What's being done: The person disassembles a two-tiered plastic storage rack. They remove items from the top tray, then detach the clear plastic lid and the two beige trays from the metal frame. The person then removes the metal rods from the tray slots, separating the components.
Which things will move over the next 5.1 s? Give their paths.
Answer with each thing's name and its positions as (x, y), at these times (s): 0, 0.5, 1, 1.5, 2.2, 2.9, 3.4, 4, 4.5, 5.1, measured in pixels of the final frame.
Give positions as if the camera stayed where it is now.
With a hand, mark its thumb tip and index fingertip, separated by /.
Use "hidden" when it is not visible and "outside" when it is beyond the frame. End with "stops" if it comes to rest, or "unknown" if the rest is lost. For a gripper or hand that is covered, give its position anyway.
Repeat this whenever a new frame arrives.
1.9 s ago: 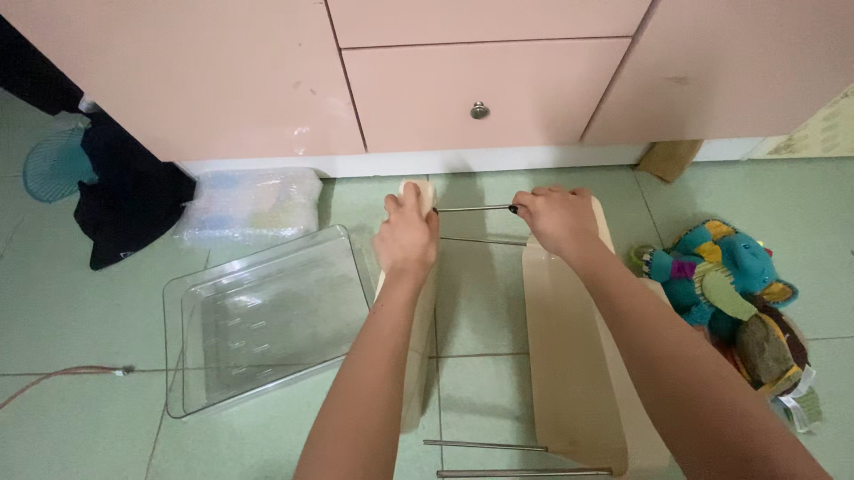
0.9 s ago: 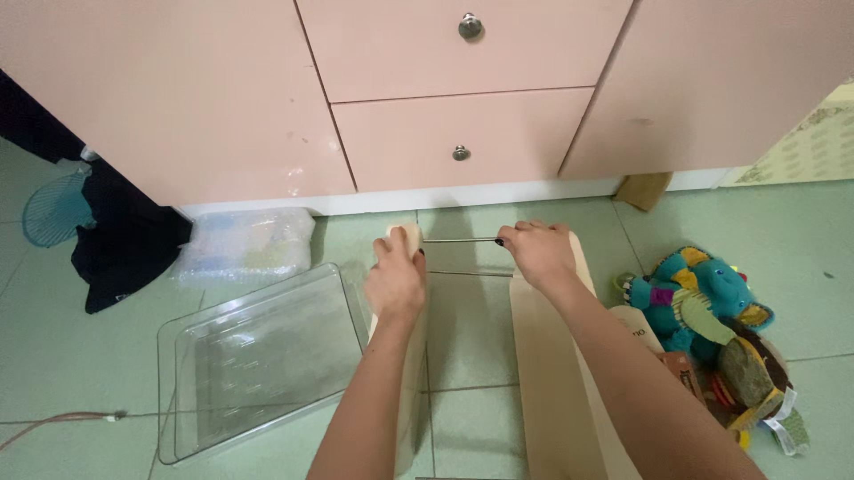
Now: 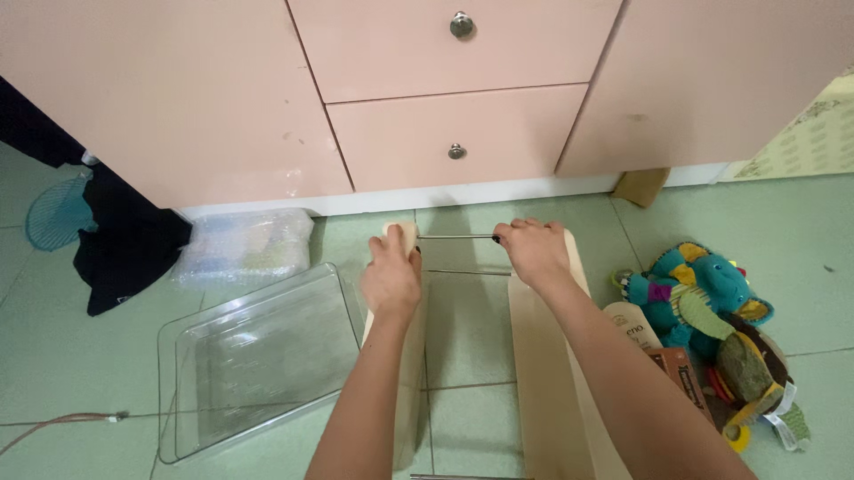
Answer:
beige plastic tray: (410, 357) (409, 361) (390, 355) (396, 347) (392, 355) (384, 319) (394, 316) (388, 314) (397, 312) (408, 338)
beige plastic tray with metal rods: (558, 373) (558, 374) (575, 380) (565, 367) (567, 342) (582, 321) (572, 319) (581, 319) (595, 316) (586, 313)
left hand: (414, 254)/(394, 236) (417, 254)/(398, 232) (387, 370)/(361, 334) (403, 387)/(376, 380) (401, 331)/(387, 331) (380, 282)/(330, 244) (388, 297)/(378, 283) (375, 299)/(374, 287) (420, 392)/(392, 354) (417, 338)/(406, 335)
right hand: (507, 239)/(504, 243) (511, 245)/(504, 238) (631, 407)/(598, 355) (591, 471)/(578, 371) (580, 434)/(622, 404) (580, 262)/(612, 246) (576, 259)/(624, 229) (553, 331)/(561, 325) (577, 378)/(673, 336) (606, 333)/(657, 309)

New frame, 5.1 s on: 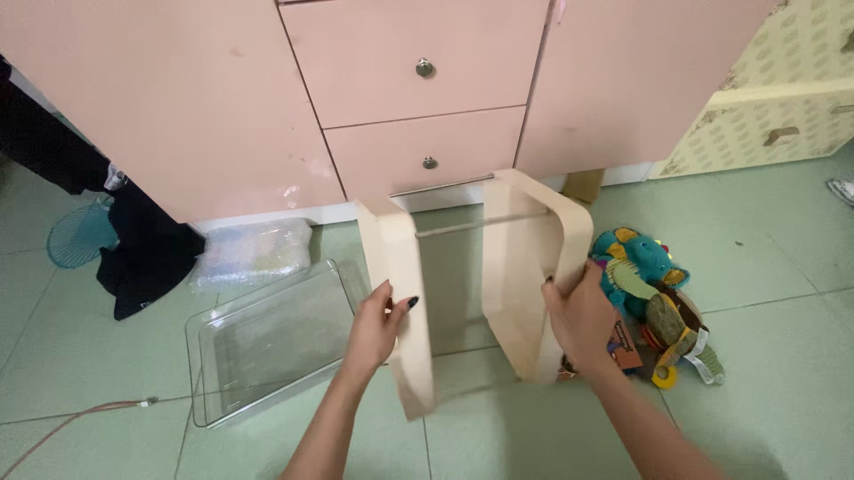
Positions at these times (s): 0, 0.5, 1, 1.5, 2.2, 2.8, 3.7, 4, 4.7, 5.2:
beige plastic tray: (400, 300) (409, 334) (406, 325) (410, 312) (400, 293) (403, 279) (406, 271) (406, 270) stops
beige plastic tray with metal rods: (534, 273) (536, 304) (526, 302) (525, 299) (517, 284) (523, 275) stops
left hand: (408, 299)/(399, 298) (396, 279)/(389, 291) (390, 271)/(385, 268) (413, 282)/(377, 255) (409, 315)/(402, 324) (407, 294)/(393, 305) (406, 286)/(390, 297) stops
right hand: (548, 285)/(584, 266) (525, 249)/(553, 222) (509, 243)/(535, 216) (511, 235)/(530, 215) (490, 278)/(499, 249) (465, 360)/(473, 361) (459, 353)/(470, 355) stops

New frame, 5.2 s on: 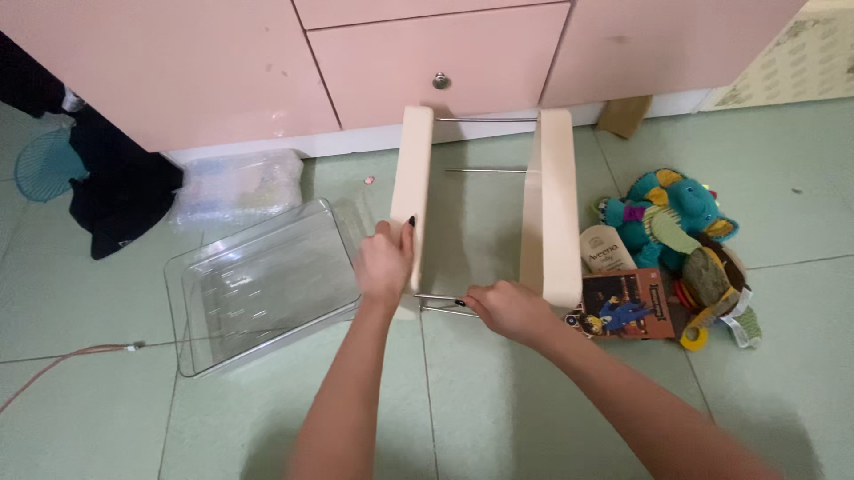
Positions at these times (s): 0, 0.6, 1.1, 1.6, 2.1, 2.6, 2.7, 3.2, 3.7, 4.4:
beige plastic tray: (411, 203) (420, 196) (424, 194) (426, 193) (414, 195) (426, 193) (429, 192) (434, 193) (357, 194) (376, 209)
beige plastic tray with metal rods: (551, 216) (558, 218) (564, 222) (566, 225) (555, 212) (566, 231) (567, 233) (566, 233) (582, 224) (567, 234)
left hand: (409, 224)/(392, 237) (401, 225)/(399, 243) (399, 221)/(396, 243) (400, 219)/(399, 243) (416, 231)/(397, 248) (394, 219)/(394, 232) (396, 219)/(394, 229) (397, 218)/(399, 232) (306, 197)/(314, 216) (333, 225)/(329, 245)
right hand: (463, 302)/(475, 306) (446, 298)/(443, 296) (444, 297)/(441, 297) (444, 296)/(443, 296) (442, 298)/(444, 296) (428, 287)/(429, 290) (425, 286)/(427, 290) (428, 289)/(427, 287) (453, 295)/(447, 292) (451, 312)/(450, 309)

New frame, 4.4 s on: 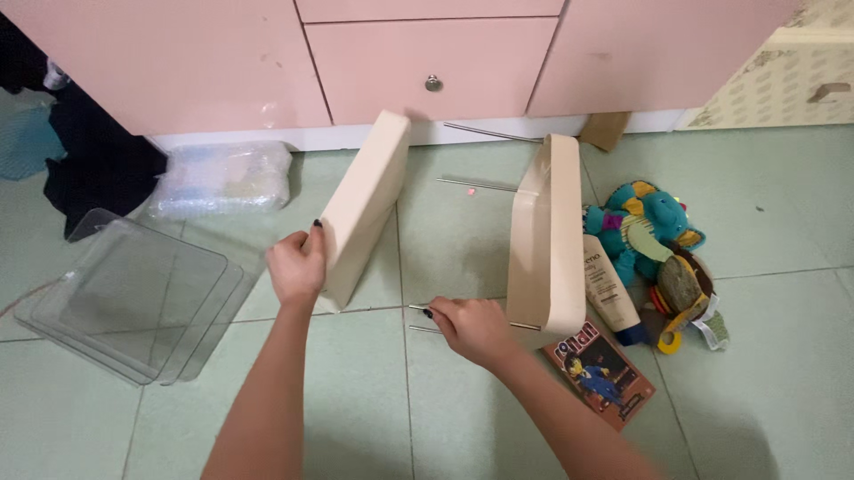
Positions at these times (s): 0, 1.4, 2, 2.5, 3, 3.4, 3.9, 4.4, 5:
beige plastic tray: (363, 209) (380, 217) (372, 204) (320, 198) (333, 235) (342, 238) (338, 253) (318, 262) (324, 261)
beige plastic tray with metal rods: (548, 240) (547, 227) (542, 232) (522, 240) (501, 276) (503, 278) (482, 273) (467, 275) (467, 284)
left hand: (319, 224)/(313, 243) (354, 248)/(345, 264) (350, 240)/(336, 228) (353, 256)/(343, 253) (368, 287)/(363, 291) (374, 300)/(375, 300) (372, 322)/(373, 319) (358, 329)/(358, 324) (422, 344)/(394, 331)
right hand: (434, 314)/(434, 310) (521, 273)/(551, 237) (572, 260)/(606, 239) (562, 294)/(586, 270) (546, 336)/(560, 313) (544, 341)/(558, 320) (531, 347)/(536, 307) (521, 331)/(531, 315) (481, 361)/(519, 340)

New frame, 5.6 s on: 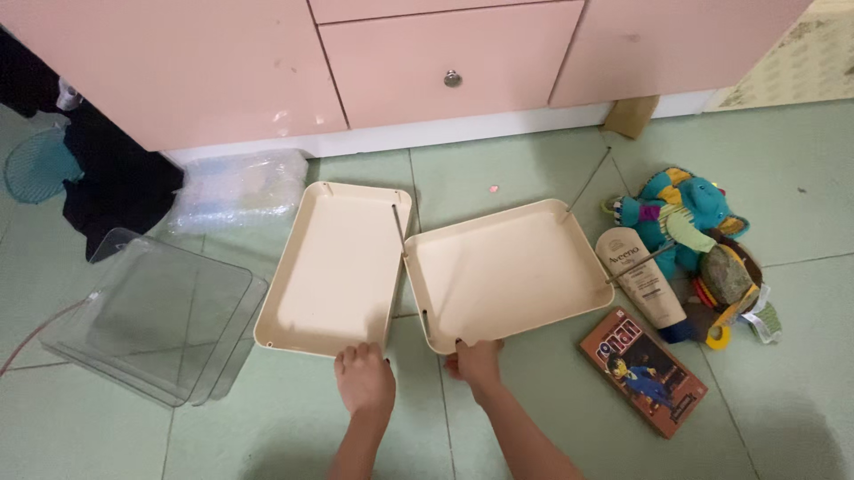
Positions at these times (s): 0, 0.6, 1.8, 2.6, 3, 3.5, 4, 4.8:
beige plastic tray with metal rods: (508, 273) (509, 264) (492, 247) (507, 276) (504, 275) (494, 270) stops
left hand: (380, 364)/(376, 358) (324, 326)/(304, 304) (467, 325)/(430, 312) (536, 320)/(547, 302) (581, 309)/(582, 277) (607, 289)/(599, 292) (610, 269)/(600, 273) (617, 272)/(601, 274)
right hand: (458, 341)/(463, 344) (491, 324)/(508, 323) (552, 310)/(544, 298) (657, 259)/(667, 240) (619, 216)/(607, 225) (608, 208)/(598, 226) (604, 187)/(596, 203) (606, 191)/(599, 206)

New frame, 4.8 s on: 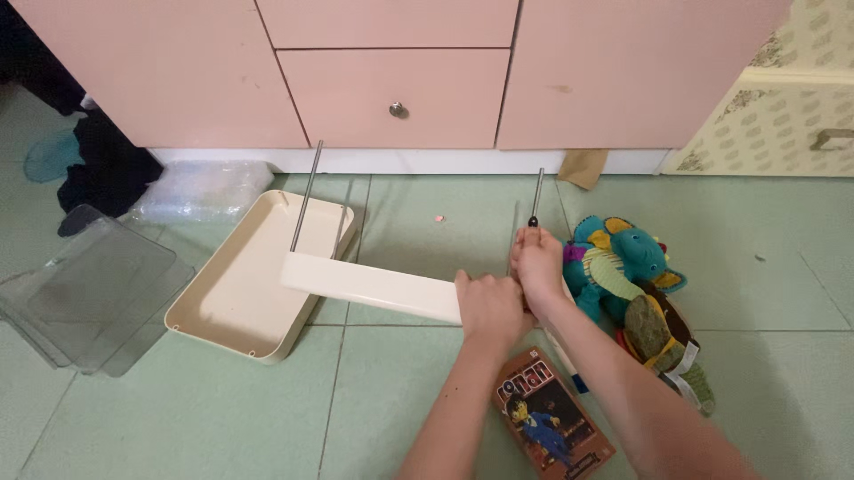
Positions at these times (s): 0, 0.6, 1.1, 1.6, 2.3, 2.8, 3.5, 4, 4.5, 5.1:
beige plastic tray with metal rods: (404, 291) (402, 286) (379, 266) (378, 257) (360, 244) (380, 237) (376, 240) (363, 252) (347, 260) (334, 260)
left hand: (527, 309)/(512, 310) (527, 304)/(511, 300) (493, 332)/(483, 313) (420, 353)/(427, 341) (362, 279)/(347, 238) (371, 287)/(375, 235) (372, 290)/(372, 236) (351, 284)/(318, 243) (359, 320)/(306, 275) (333, 218)/(296, 215)
right hand: (527, 227)/(518, 242) (524, 219)/(513, 231) (526, 241)/(514, 237) (508, 307)/(563, 254) (437, 332)/(430, 327) (448, 351)/(438, 340) (449, 344)/(446, 334) (450, 313)/(446, 306) (436, 216)/(433, 207) (408, 273)/(411, 262)

